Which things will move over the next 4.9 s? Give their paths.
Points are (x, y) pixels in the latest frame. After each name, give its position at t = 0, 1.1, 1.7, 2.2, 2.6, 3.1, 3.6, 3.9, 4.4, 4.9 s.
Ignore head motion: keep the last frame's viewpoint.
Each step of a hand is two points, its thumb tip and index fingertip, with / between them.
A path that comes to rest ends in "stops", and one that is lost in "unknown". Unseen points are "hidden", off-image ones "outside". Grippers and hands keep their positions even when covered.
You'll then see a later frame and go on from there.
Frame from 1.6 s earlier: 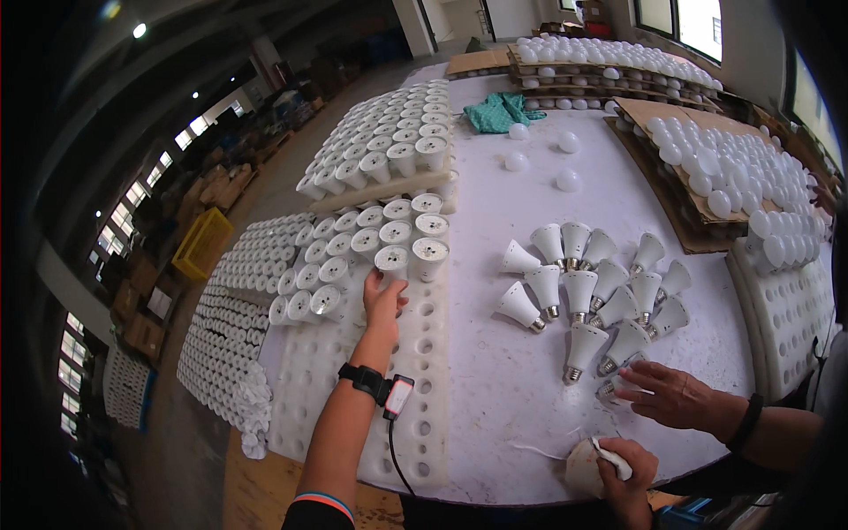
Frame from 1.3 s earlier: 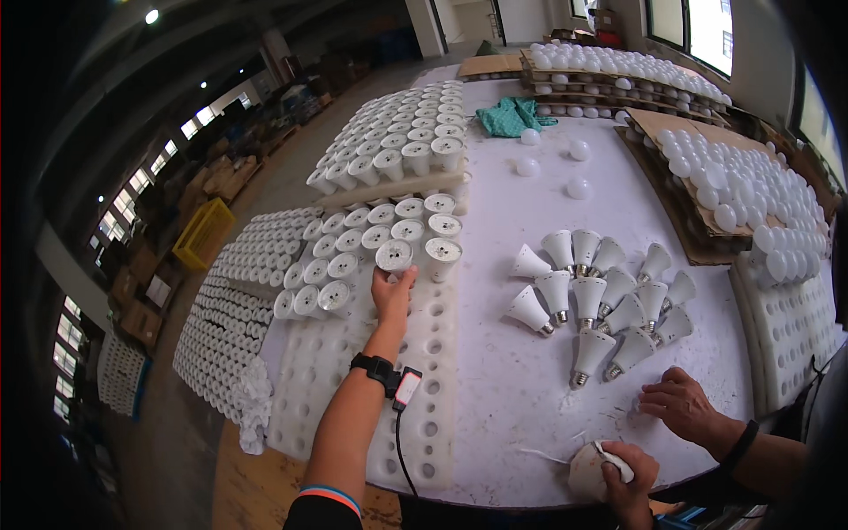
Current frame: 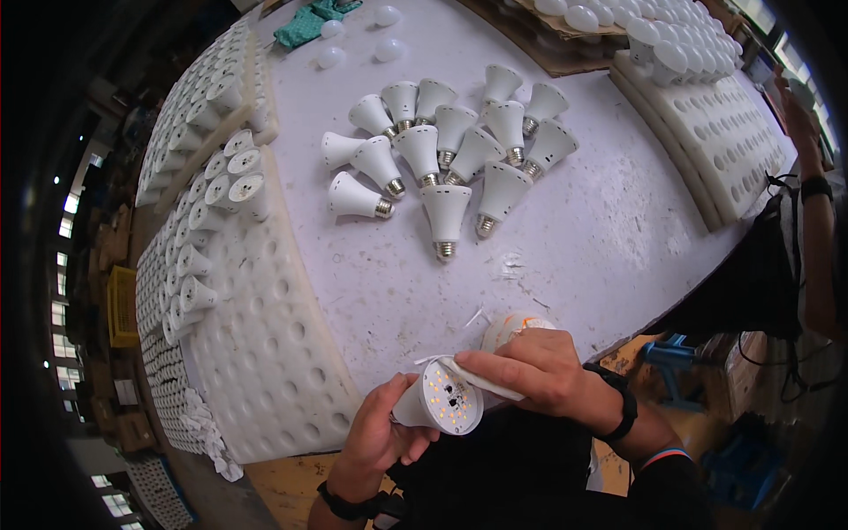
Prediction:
white glue tube: (485, 382) (491, 393) (527, 382) (542, 374) (555, 347) (541, 347) (506, 374) (492, 383) stops
white LED bulb body: (437, 399) (426, 381) (420, 317) (523, 259) (521, 226) stops
white LED bulb body: (249, 195) (249, 195) (249, 195) (249, 195) (249, 195) (248, 225) (432, 385) (447, 397) (449, 401) (433, 383)
left hand: (388, 373)/(435, 383) (392, 414)/(391, 379) (378, 354)/(383, 321) (482, 284)/(481, 258) (268, 230)/(265, 223) (258, 225)/(268, 226) (381, 375)/(432, 381) (399, 376)/(446, 389) (396, 377)/(440, 384) (396, 404)/(405, 363)
right hand: (485, 385)/(470, 357) (484, 389)/(479, 370) (497, 395)/(501, 372) (518, 389)/(525, 354) (535, 350)/(535, 333) (513, 351)/(517, 327) (492, 374)/(489, 346) (492, 386)/(477, 357) (489, 387)/(478, 359) (489, 383)/(487, 364)

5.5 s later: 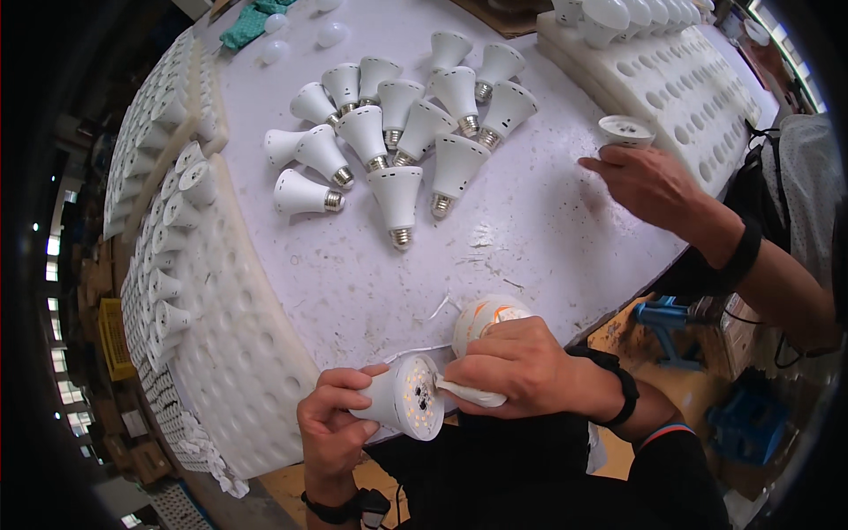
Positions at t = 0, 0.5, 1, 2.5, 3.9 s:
white glue tube: (473, 394) (505, 377) (534, 383) (452, 338) (444, 384)
white LED bulb body: (401, 396) (383, 304) (483, 236) (480, 205) (480, 205)
white LED bulb body: (180, 212) (180, 212) (180, 212) (205, 269) (401, 402)
left hand: (374, 429)/(362, 408) (349, 341)/(351, 308) (453, 249)/(456, 234) (182, 284)/(201, 262) (353, 384)/(400, 382)
right hand: (456, 396)/(470, 378) (475, 385)/(478, 365) (519, 406)/(509, 360) (438, 348)/(425, 313) (458, 380)/(419, 355)

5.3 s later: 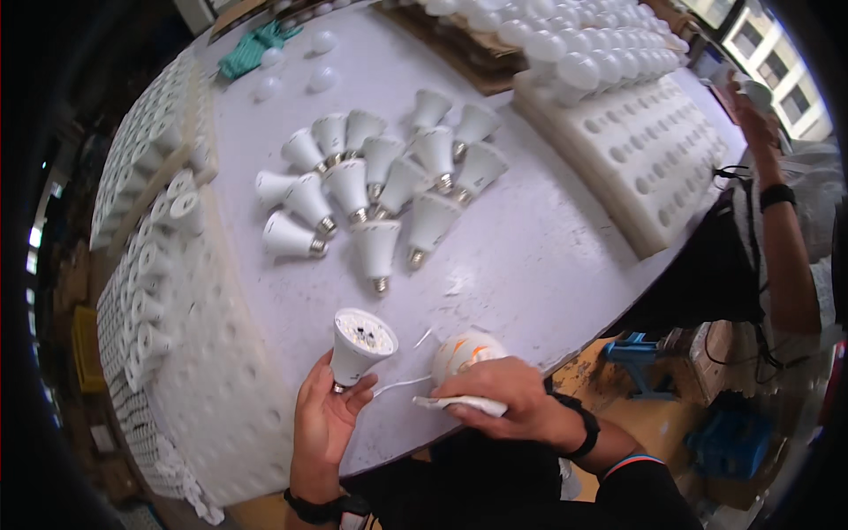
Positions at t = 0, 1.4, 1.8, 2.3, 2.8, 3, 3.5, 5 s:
white glue tube: (468, 404) (422, 359) (457, 365) (445, 405) (427, 426) (426, 426) (428, 422) (477, 408)
white LED bulb body: (359, 346) (478, 221) (478, 221) (478, 221) (478, 221) (478, 221) hidden hidden
white LED bulb body: (154, 260) (155, 264) (256, 378) (363, 431) (386, 444) (388, 444) (381, 433) (390, 334)
left hand: (325, 374)/(341, 352) (156, 264)/(159, 263) (230, 374)/(265, 354) (329, 426)/(370, 410) (352, 419)/(395, 424) (351, 420)/(394, 424) (344, 443)/(357, 413) (350, 349)/(374, 346)
right hand: (445, 411)/(439, 393) (415, 377)/(416, 332) (440, 380)/(436, 335) (429, 408)/(420, 382) (431, 426)/(405, 402) (428, 426)/(406, 403) (434, 421)/(418, 403) (458, 420)/(456, 392)

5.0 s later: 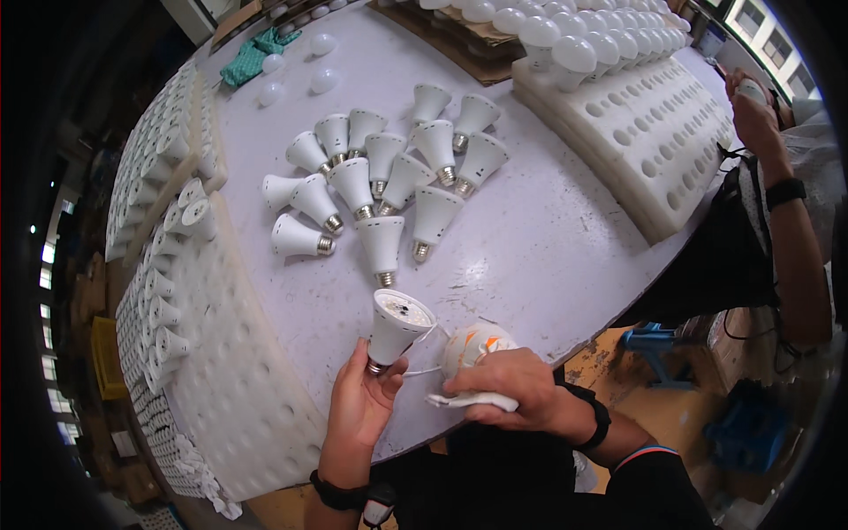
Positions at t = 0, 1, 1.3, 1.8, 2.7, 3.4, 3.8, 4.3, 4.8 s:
white glue tube: (478, 400) (493, 356) (483, 363) (435, 404) (430, 408) (436, 413) (446, 422) (474, 406) (488, 361)
white LED bulb body: (396, 327) (471, 236) (471, 236) (471, 236) hidden hidden hidden hidden hidden
white LED bulb body: (199, 219) (199, 218) (210, 298) (389, 418) (384, 422) (376, 418) (378, 424) (360, 347) (437, 243)
left hand: (359, 343)/(382, 340) (219, 217)/(211, 217) (207, 298)/(239, 290) (350, 406)/(397, 410) (342, 413)/(380, 401) (365, 447)/(353, 407) (367, 446)/(343, 438) (336, 371)/(353, 352) (415, 296)/(410, 261)
right hand: (460, 412)/(457, 384) (478, 357)/(473, 338) (470, 364)/(460, 347) (437, 405)/(416, 379) (440, 408)/(417, 383) (443, 412)/(425, 392) (433, 419)/(432, 404) (452, 414)/(448, 395) (466, 382)/(463, 353)

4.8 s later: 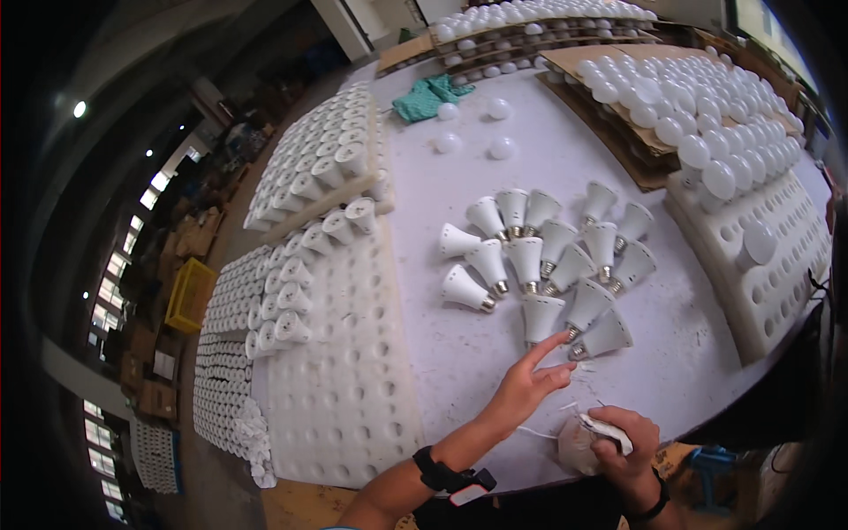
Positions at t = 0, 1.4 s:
white glue tube: (607, 432) (568, 445)
white LED bulb body: (362, 215) (448, 417)
left hand: (561, 369)/(561, 339) (412, 409)/(452, 412)
right hand: (585, 444)/(590, 422) (555, 443)/(560, 422)

